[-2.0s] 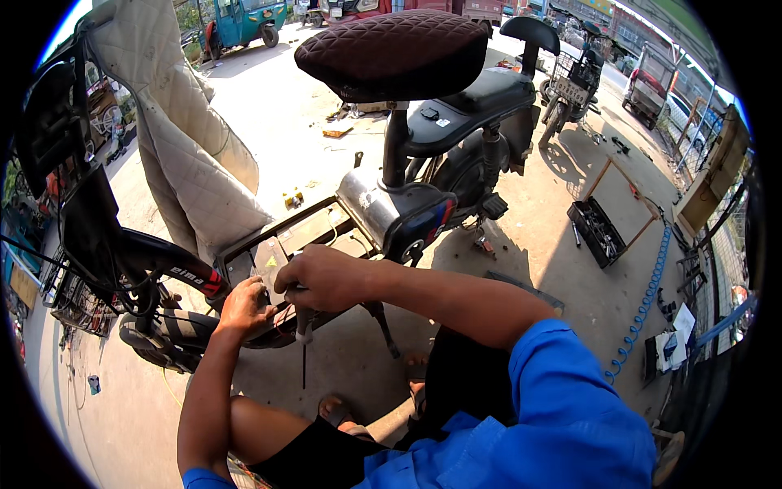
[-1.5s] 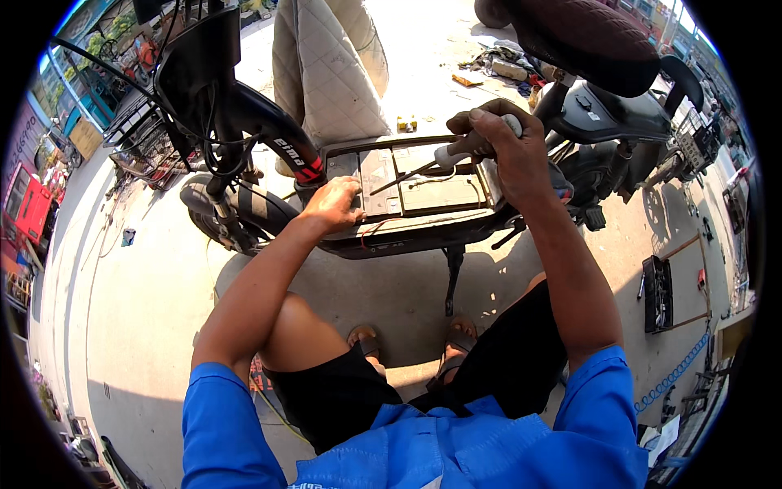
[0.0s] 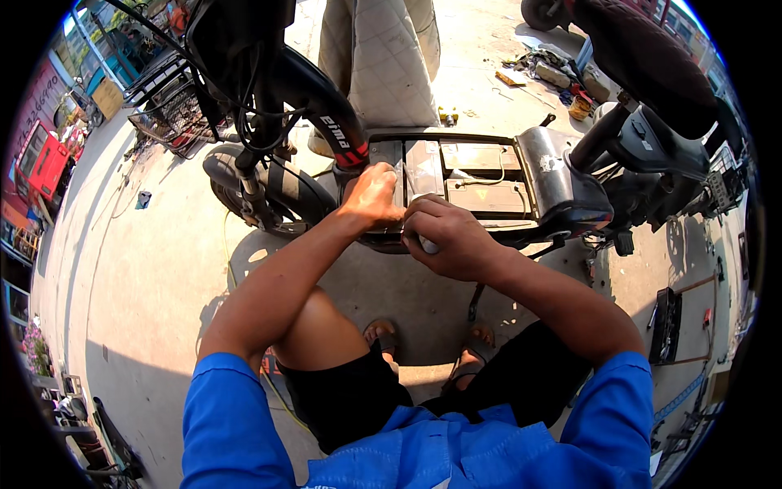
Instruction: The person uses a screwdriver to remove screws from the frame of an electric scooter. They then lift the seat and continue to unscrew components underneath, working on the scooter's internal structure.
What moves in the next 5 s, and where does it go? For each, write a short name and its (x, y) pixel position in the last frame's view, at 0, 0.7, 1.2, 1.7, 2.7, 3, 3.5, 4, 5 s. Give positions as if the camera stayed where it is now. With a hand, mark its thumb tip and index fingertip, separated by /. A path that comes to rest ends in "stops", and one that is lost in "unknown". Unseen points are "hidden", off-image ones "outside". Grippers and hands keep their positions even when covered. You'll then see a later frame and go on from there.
screwdriver with pale handle: (425, 238) (421, 249) (397, 278) (418, 236) (505, 163) (527, 203) (436, 293) (432, 319) (426, 356)
left hand: (406, 208)/(392, 179) (404, 206)/(392, 181) (395, 205)/(393, 180) (399, 209)/(393, 181) (401, 203)/(398, 191) (418, 224)/(412, 218) (421, 224)/(421, 217) (418, 225)/(417, 220) (416, 215)/(414, 211)
right hand: (411, 242)/(415, 236) (407, 248)/(413, 241) (388, 275)/(394, 268) (414, 282)/(419, 274) (528, 153)/(524, 156) (570, 140)/(549, 156) (436, 312)/(438, 303) (444, 349)/(446, 336) (446, 334)/(450, 318)

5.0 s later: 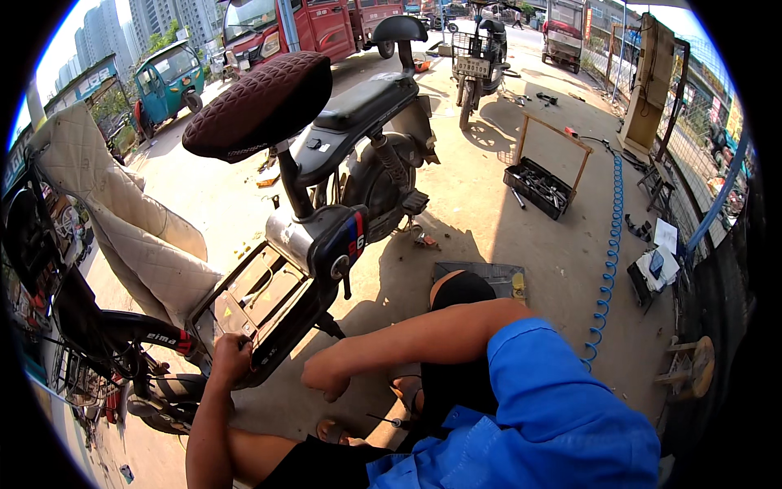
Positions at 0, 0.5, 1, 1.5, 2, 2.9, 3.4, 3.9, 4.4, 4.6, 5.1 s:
left hand: (250, 345)/(249, 343) (243, 341)/(242, 340) (233, 336)/(231, 330) (227, 336)/(221, 327) (210, 343)/(208, 337) (217, 319)/(213, 311) (255, 296)/(252, 289) (282, 300)/(279, 295) (293, 313)/(294, 304) (303, 323)/(309, 310) (330, 335)/(342, 313)
right hand: (334, 396)/(329, 384) (299, 371)/(303, 353) (290, 360)/(295, 345) (281, 361)/(286, 345) (276, 365)/(274, 348) (290, 352)/(287, 335) (301, 341)/(296, 326) (323, 354)/(319, 338) (320, 364)/(315, 348) (338, 370)/(327, 358) (364, 368)/(359, 366)

